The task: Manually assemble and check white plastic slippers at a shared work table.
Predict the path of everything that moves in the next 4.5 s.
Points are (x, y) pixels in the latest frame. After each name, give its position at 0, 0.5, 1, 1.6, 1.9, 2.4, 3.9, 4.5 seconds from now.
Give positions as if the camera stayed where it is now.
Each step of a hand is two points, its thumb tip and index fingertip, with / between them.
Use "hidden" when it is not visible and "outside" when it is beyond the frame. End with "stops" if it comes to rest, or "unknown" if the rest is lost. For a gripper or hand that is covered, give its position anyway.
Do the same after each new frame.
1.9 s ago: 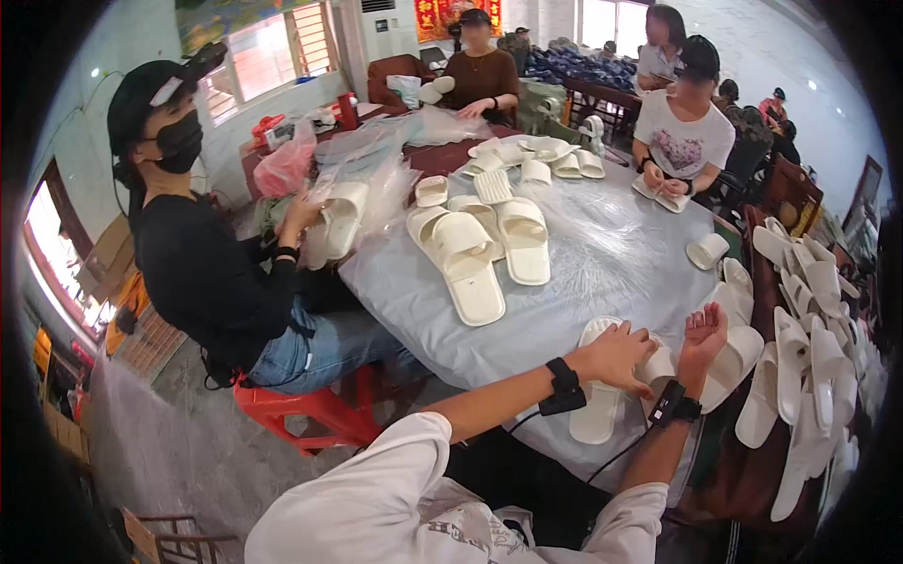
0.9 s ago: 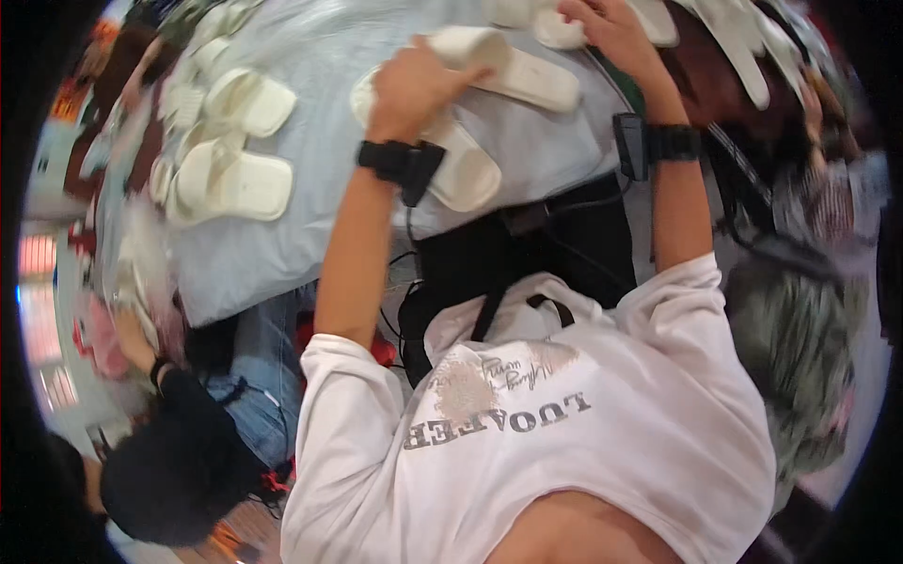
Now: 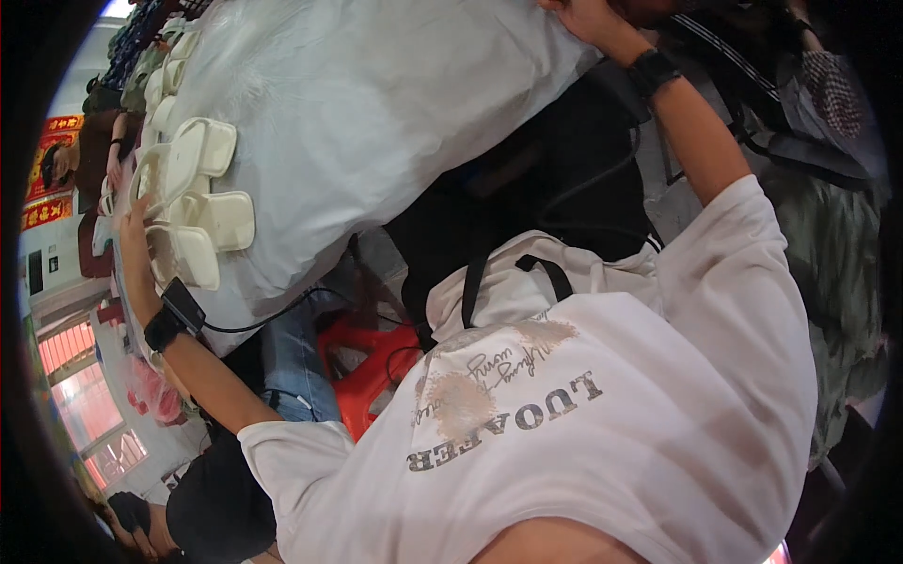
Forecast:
white plastic slipper: (186, 251) (200, 257) (204, 216) (204, 221) (187, 237) (172, 235) stops
white plastic slipper: (183, 159) (199, 192) (189, 169) (196, 172) (177, 185) (163, 176) stops
white plastic slipper: hidden hidden outside outside outside outside (315, 74) (346, 89)
white plastic slipper: outside outside outside outside outside outside outside (427, 9)
left hand: (142, 202)/(149, 204) (156, 205)/(153, 202) (164, 174)/(154, 177) (186, 181)/(178, 183) (169, 184)/(144, 181) outside (382, 119)/(374, 90) (350, 51)/(332, 47)
right hand: outside outside outside outside/(541, 1) outside outside outside (497, 5)/outside

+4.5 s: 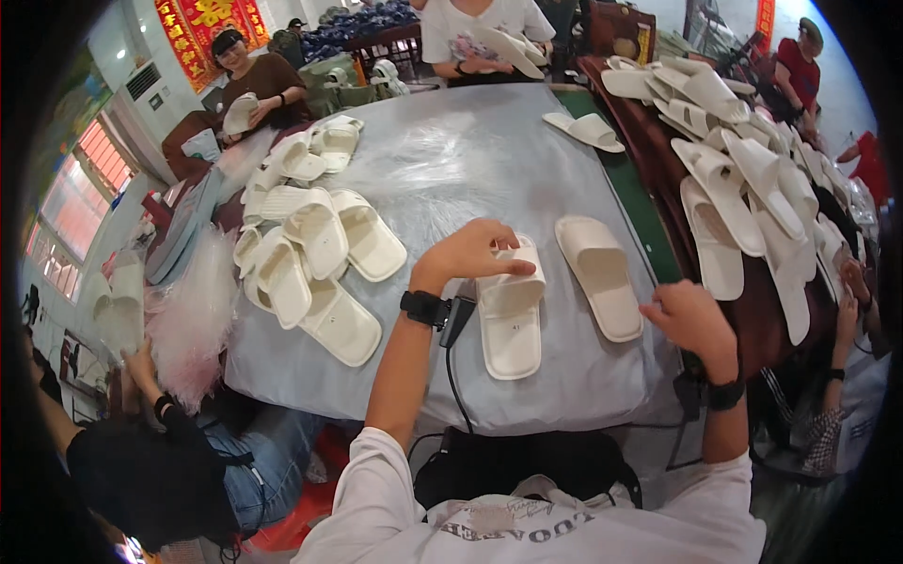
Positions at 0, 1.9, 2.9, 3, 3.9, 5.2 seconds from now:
white plastic slipper: (509, 306) (455, 306) (282, 251) (265, 257) (270, 288) (271, 303)
white plastic slipper: (598, 276) (518, 240) (334, 219) (305, 232) (290, 256) (290, 256)
white plastic slipper: hidden hidden (773, 184) (773, 184) (763, 172) (591, 195)
white plastic slipper: hidden hidden hidden hidden (786, 229) (603, 295)
left hand: (530, 274)/(512, 249) (450, 220)/(406, 196) (281, 208)/(267, 198) (258, 218)/(246, 213) (263, 243)/(239, 228) (266, 255)/(248, 244)
right hand: (646, 308)/(663, 308) (621, 224)/(620, 209) (613, 228)/(601, 221) (625, 223)/(613, 216) (771, 212)/(784, 192) (629, 272)/(622, 240)

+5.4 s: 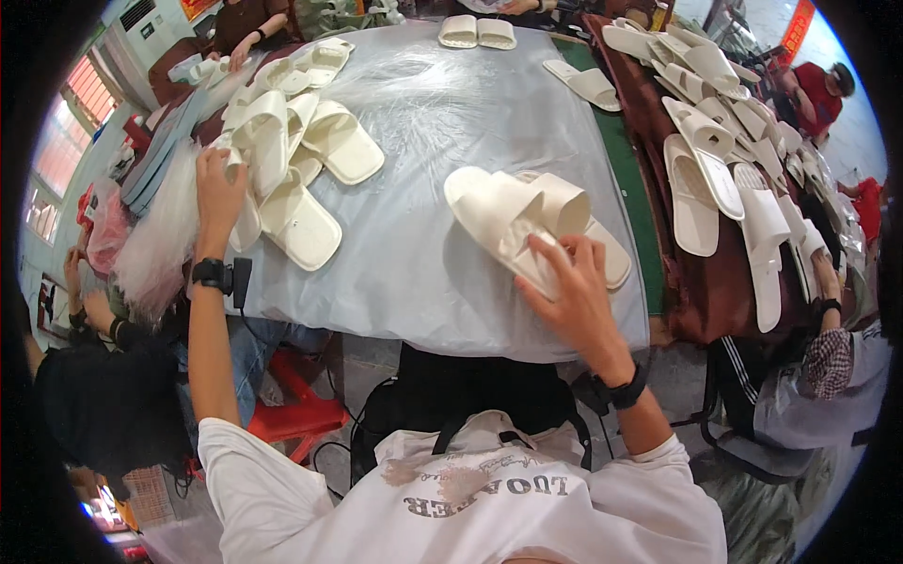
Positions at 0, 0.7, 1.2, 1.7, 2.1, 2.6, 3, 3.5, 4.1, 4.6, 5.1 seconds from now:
white plastic slipper: (240, 204) (213, 235) stops
white plastic slipper: (505, 228) (509, 250) (491, 271) (510, 259) (521, 254) (518, 254) (520, 262) stops
white plastic slipper: (571, 223) (566, 216) (557, 247) (557, 205) (556, 206) (542, 184) (537, 203) (544, 201) stops
left hand: (236, 168)/(223, 153) (305, 182)/(303, 165) (526, 250)/(508, 200) (530, 213)/(502, 180) (498, 202)/(488, 189) (474, 244)/(512, 195) (496, 226)/(500, 215) (503, 230)/(507, 214) (461, 154)/(470, 134) (433, 137)/(434, 128) (418, 132)/(420, 127)
right hand: (525, 283)/(537, 244) (551, 245)/(561, 229) (543, 276)/(543, 255) (537, 291)/(555, 242) (563, 254)/(568, 226) (574, 232)/(568, 208) (572, 167)/(571, 164) (468, 167)/(478, 164) (476, 131)/(484, 136) (477, 147)/(473, 155) (500, 126)/(489, 122)

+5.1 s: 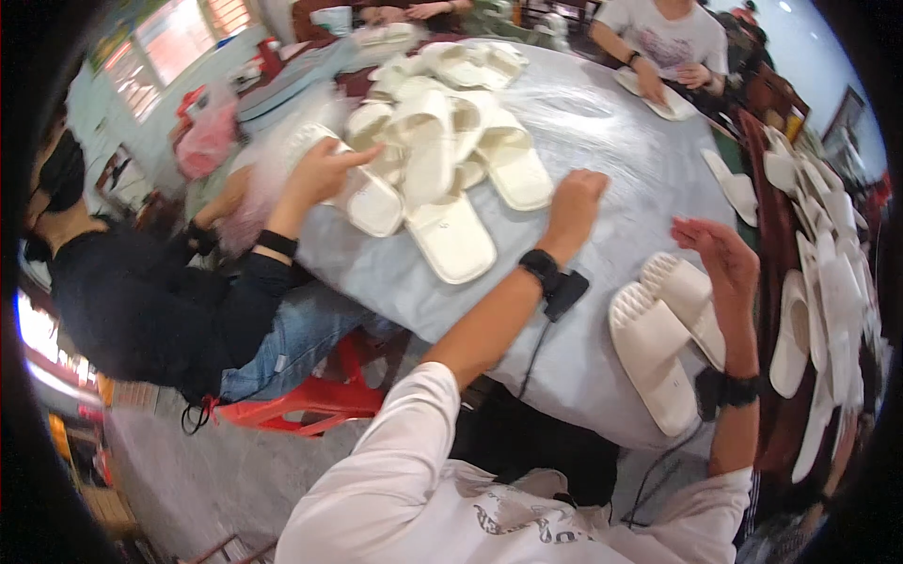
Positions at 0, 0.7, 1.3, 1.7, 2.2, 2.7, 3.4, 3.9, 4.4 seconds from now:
thin clear plastic tie: hidden hidden hidden (703, 295) hidden hidden (693, 335) (687, 341) (686, 343)
left hand: (604, 186)/(605, 181) (588, 184)/(587, 180) (666, 255)/(668, 249) (660, 280)/(668, 269) (662, 280)/(667, 272) (663, 271)/(663, 268) (658, 215)/(659, 213) (658, 272)/(655, 271) (632, 295)/(641, 288)
right hand: (700, 235)/(689, 223) (850, 318)/(846, 307) (736, 345)/(735, 344) (703, 304)/(714, 281) (680, 297)/(706, 263) (686, 300)/(699, 264) (755, 355)/(743, 334) (777, 380)/(772, 364) (703, 390)/(707, 392)

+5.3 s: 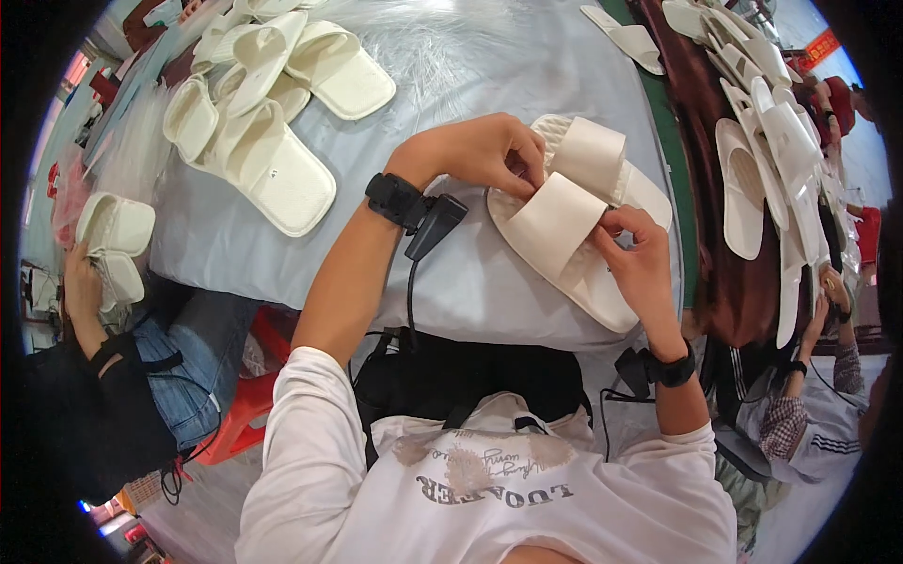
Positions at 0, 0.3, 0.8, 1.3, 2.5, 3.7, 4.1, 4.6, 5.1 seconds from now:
thin clear plastic tie: (604, 219) (584, 188) (541, 128) (556, 109) (568, 121) (568, 124) (561, 119) stops
left hand: (529, 198)/(537, 193) (518, 158)/(511, 152) (533, 135)/(532, 127) (538, 90)/(548, 80) (550, 124)/(552, 116) (551, 126)/(551, 120) (548, 123)/(548, 121) stops
right hand: (592, 228)/(596, 222) (638, 224)/(643, 208) (533, 140)/(529, 124) (561, 129)/(549, 121) (574, 130)/(569, 129) (570, 135)/(569, 140) (563, 130)/(560, 124) (567, 135)/(567, 122) (571, 130)/(579, 113)

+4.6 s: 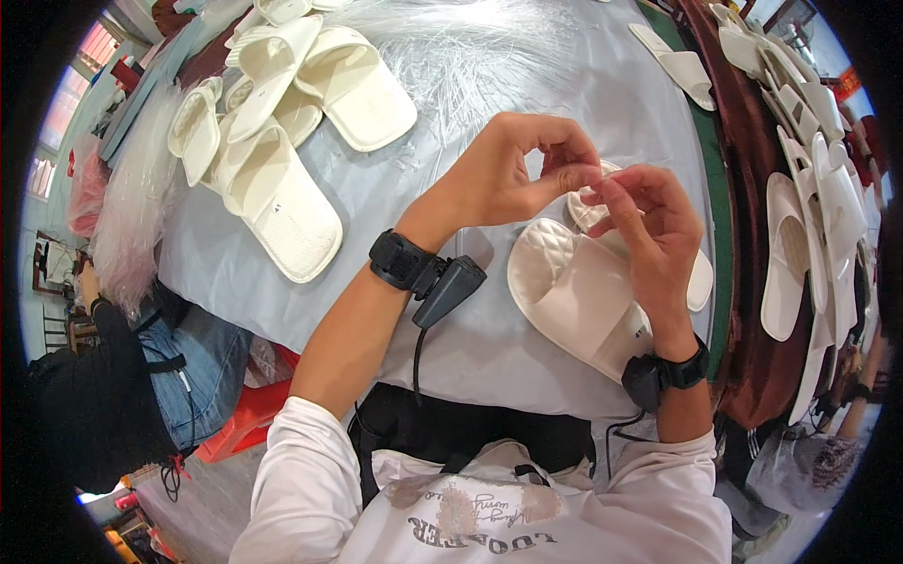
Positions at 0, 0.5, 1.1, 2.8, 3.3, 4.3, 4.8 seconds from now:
white plastic slipper: (583, 299) (583, 299) (583, 299) (583, 299) (615, 245) (298, 80) (298, 80)
white plastic slipper: (632, 233) (632, 233) (632, 233) (632, 233) (650, 135) hidden hidden
thin clear plastic tie: (602, 173) (605, 171) (606, 188) (639, 264) hidden hidden hidden
left hand: (593, 183)/(587, 174) (591, 181)/(584, 174) (595, 198)/(593, 193) (581, 231)/(589, 212) (490, 84)/(543, 110) (502, 94)/(520, 123) (481, 90)/(493, 121)
right hand: (612, 193)/(613, 175) (617, 189)/(629, 167) (613, 201)/(639, 172) (675, 263)/(679, 232) (673, 223)/(683, 197) (577, 97)/(587, 50) unknown

